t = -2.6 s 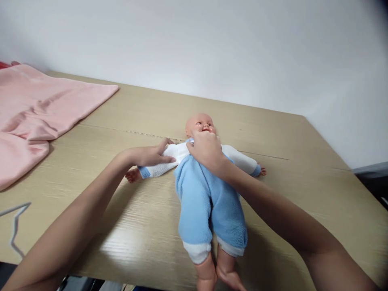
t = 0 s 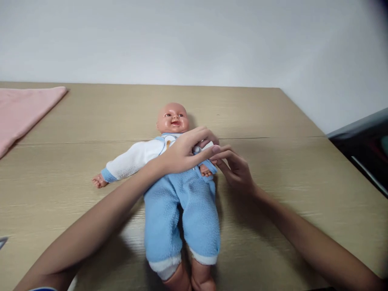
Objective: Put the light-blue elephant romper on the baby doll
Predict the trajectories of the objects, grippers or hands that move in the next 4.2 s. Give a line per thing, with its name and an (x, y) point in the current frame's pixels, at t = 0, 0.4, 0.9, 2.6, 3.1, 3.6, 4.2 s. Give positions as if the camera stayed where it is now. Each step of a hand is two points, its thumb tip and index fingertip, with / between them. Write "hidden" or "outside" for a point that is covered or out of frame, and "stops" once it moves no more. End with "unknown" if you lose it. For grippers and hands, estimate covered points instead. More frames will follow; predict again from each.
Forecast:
light-blue elephant romper: (181, 196) (180, 196) (180, 197) (187, 189) stops
left hand: (220, 149)/(215, 151) (201, 150)/(197, 154) (203, 158)/(206, 152) (197, 135)/(200, 131) (187, 134)/(191, 131) (184, 136)/(186, 133) (195, 133)/(192, 132)
right hand: (215, 161)/(211, 162) (211, 176)/(213, 168) (216, 155)/(219, 156) unknown

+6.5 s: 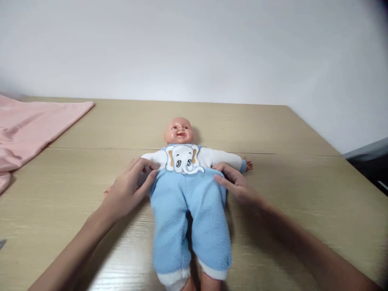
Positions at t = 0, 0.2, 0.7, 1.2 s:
left hand: (157, 172)/(157, 171) (156, 185)/(156, 183) (158, 183)/(157, 189) (150, 176)/(151, 173)
right hand: (214, 175)/(216, 178) (216, 171)/(220, 173) (225, 165)/(228, 157) (230, 164)/(232, 153)

